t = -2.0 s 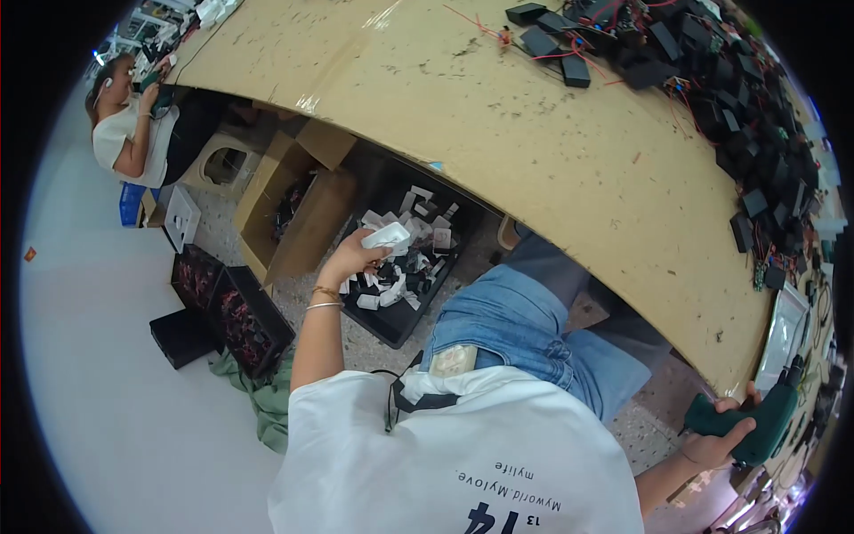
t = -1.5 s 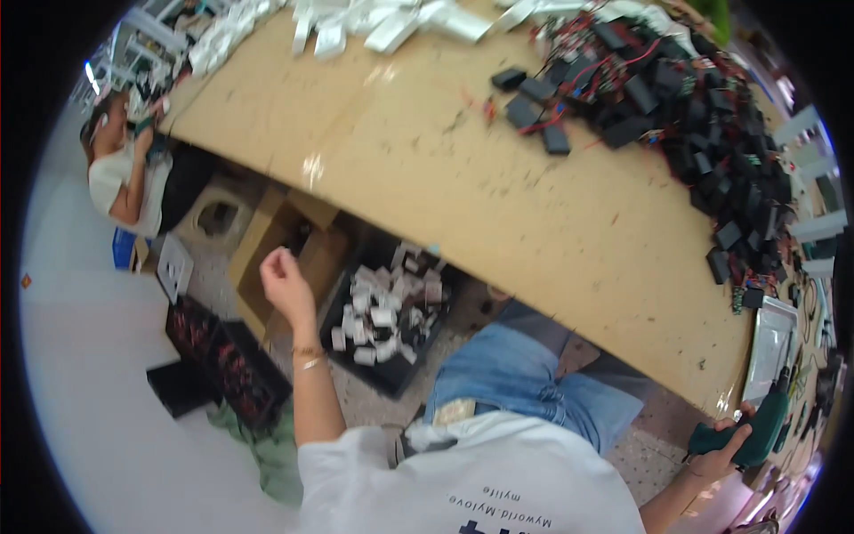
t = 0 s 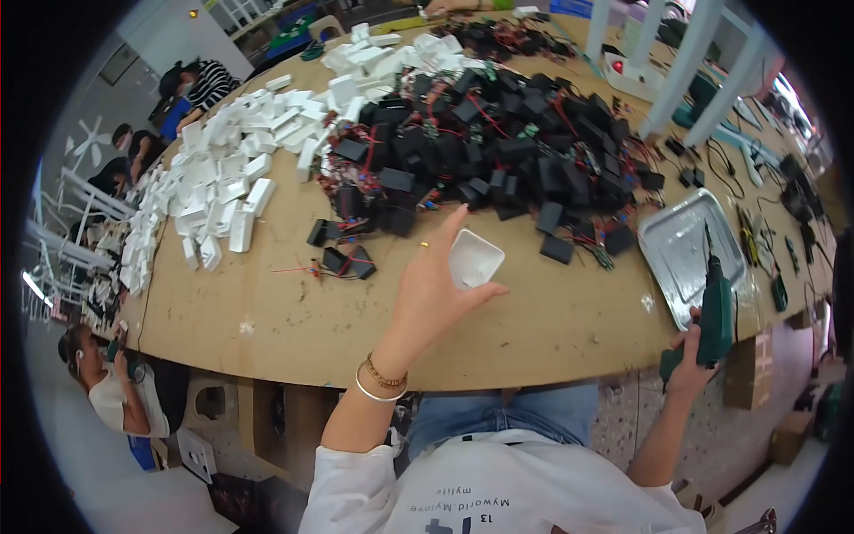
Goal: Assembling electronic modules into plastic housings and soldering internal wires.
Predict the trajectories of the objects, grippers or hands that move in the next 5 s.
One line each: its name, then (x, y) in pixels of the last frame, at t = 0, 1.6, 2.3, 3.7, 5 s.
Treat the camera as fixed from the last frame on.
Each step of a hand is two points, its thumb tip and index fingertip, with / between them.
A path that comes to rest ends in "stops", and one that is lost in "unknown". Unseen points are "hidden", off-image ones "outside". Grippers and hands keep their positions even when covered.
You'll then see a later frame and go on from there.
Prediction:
green soldering gun: (714, 316) (703, 277) (688, 279) (693, 306) (692, 288)
white plastic housing: (474, 259) (487, 276) (487, 276) (523, 293) (548, 300)
black module with wires: (336, 260) (362, 285) (420, 364) (398, 309) (439, 303)
left hand: (500, 288)/(464, 213) (332, 239)/(355, 218) (440, 294)/(453, 281) (503, 296)/(496, 292) (540, 309)/(542, 299)
right hand: (694, 326)/(701, 311) (691, 288)/(711, 283) (689, 305)/(704, 283) (534, 294)/(540, 271) (688, 318)/(712, 287)

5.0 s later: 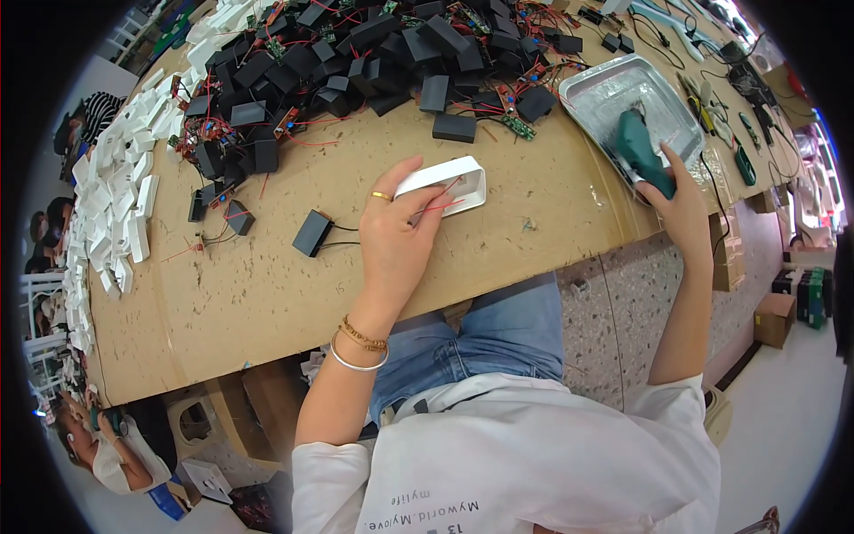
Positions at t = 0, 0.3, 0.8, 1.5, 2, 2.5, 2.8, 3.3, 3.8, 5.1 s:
green soldering gun: (639, 150) (677, 260) (582, 315) (568, 307) (558, 287) (563, 278) (565, 277) (571, 276) (573, 274) (575, 284)
right hand: (644, 186)/(665, 147) (617, 290)/(637, 248) (542, 351)/(559, 302) (527, 343)/(549, 296) (521, 330)/(541, 290) (527, 315)/(541, 299) (531, 312)/(540, 302) (538, 315)/(540, 301) (545, 310)/(540, 298) (545, 323)/(544, 302)

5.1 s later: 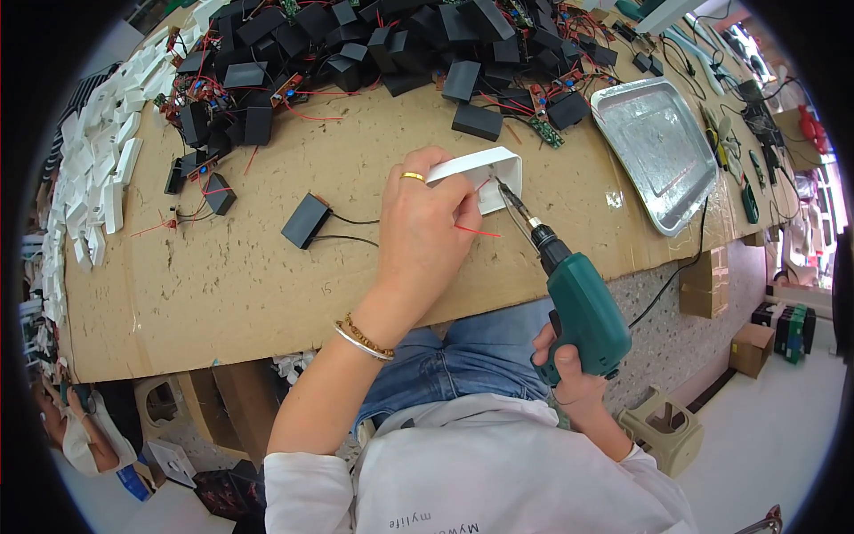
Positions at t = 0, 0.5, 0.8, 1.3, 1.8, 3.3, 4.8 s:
green soldering gun: (586, 308) (586, 308) (583, 301) (586, 301) (588, 301) (588, 299) (633, 334)
right hand: (553, 349)/(548, 323) (558, 351)/(552, 301) (549, 344)/(547, 315) (551, 343)/(548, 319) (561, 343)/(552, 306) (557, 342)/(550, 308) (608, 391)/(593, 302)

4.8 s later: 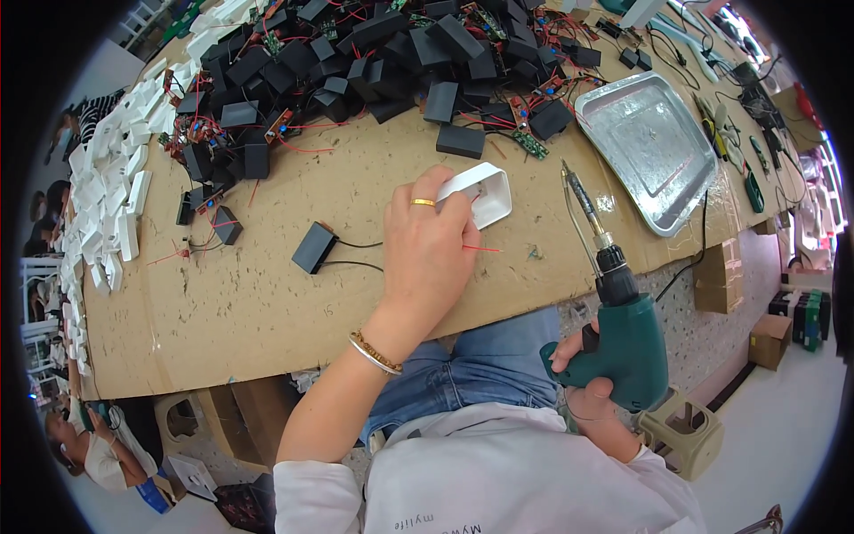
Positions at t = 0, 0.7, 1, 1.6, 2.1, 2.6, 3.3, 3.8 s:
green soldering gun: (627, 340) (625, 336) (623, 330) (623, 326) (631, 326) (626, 336) (579, 373) (567, 355)
white plastic housing: (475, 196) (470, 200) (465, 197) (485, 186) (511, 209) (472, 228) (479, 229) (483, 231)
black module with wires: (314, 248) (315, 248) (316, 248) (337, 245) (364, 238) (327, 239) stops
left hand: (462, 222)/(458, 215) (463, 235)/(463, 213) (460, 249)/(452, 240) (493, 219)/(482, 210) (494, 224)/(493, 215) (463, 238)/(460, 230) (474, 237)/(466, 229) (475, 236)/(471, 230)
right hand: (600, 400)/(588, 310) (600, 388)/(587, 306) (602, 379)/(584, 302) (602, 372)/(584, 302) (609, 368)/(592, 301) (601, 384)/(588, 307) (541, 416)/(550, 360) (518, 394)/(542, 350)

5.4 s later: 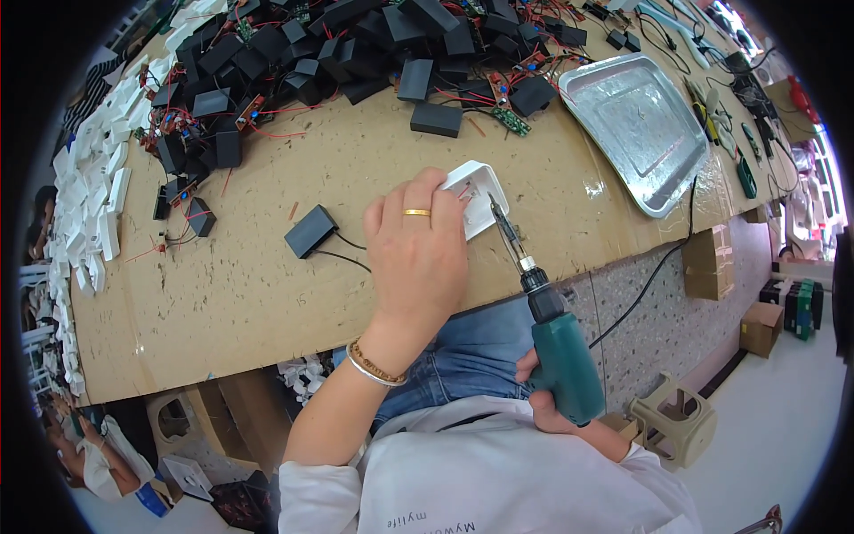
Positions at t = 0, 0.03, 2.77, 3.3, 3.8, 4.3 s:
green soldering gun: (564, 360) (564, 361) (561, 328) stops
right hand: (514, 401)/(537, 347) (513, 401)/(537, 347) (516, 371)/(534, 326) (515, 369)/(532, 328) stops

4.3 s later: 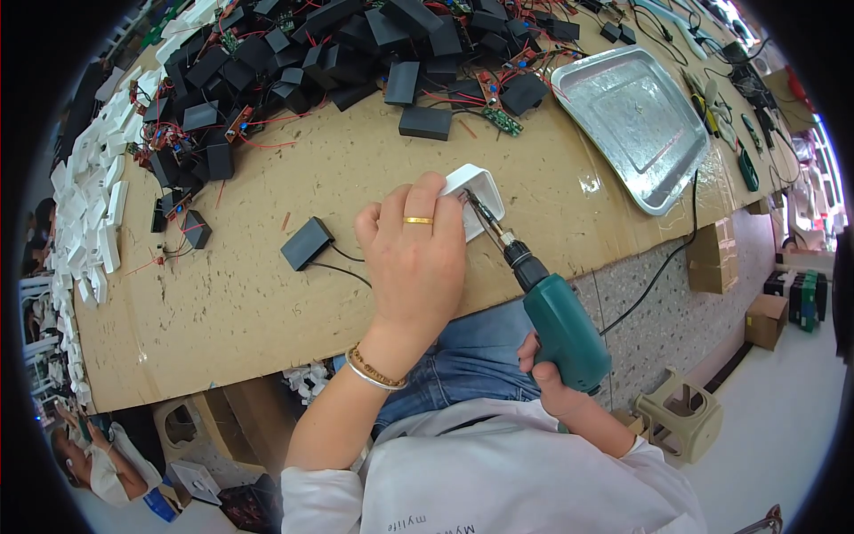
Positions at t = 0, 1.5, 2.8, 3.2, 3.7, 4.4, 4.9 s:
green soldering gun: (564, 328) (596, 362) (636, 326) (669, 277) (693, 229) (695, 200) (704, 230)
white plastic housing: (467, 202) (465, 203) (459, 219) (199, 286) (285, 403) hidden hidden
black module with wires: (307, 243) (307, 244) (308, 242) (240, 324) hidden hidden hidden
white plastic housing: (108, 248) (108, 248) (108, 248) (108, 248) (108, 248) (108, 248) (110, 229)
left hand: (454, 210)/(450, 206) (453, 209)/(450, 203) (460, 259)/(430, 194) (236, 310)/(176, 282) (302, 420)/(285, 406) (132, 262)/(122, 258) (127, 232)/(108, 243)
right hand: (519, 371)/(531, 332) (551, 416)/(542, 363) (607, 373)/(598, 296) (649, 315)/(641, 258) (678, 251)/(659, 208) (668, 224)/(660, 226) (671, 239)/(674, 239)

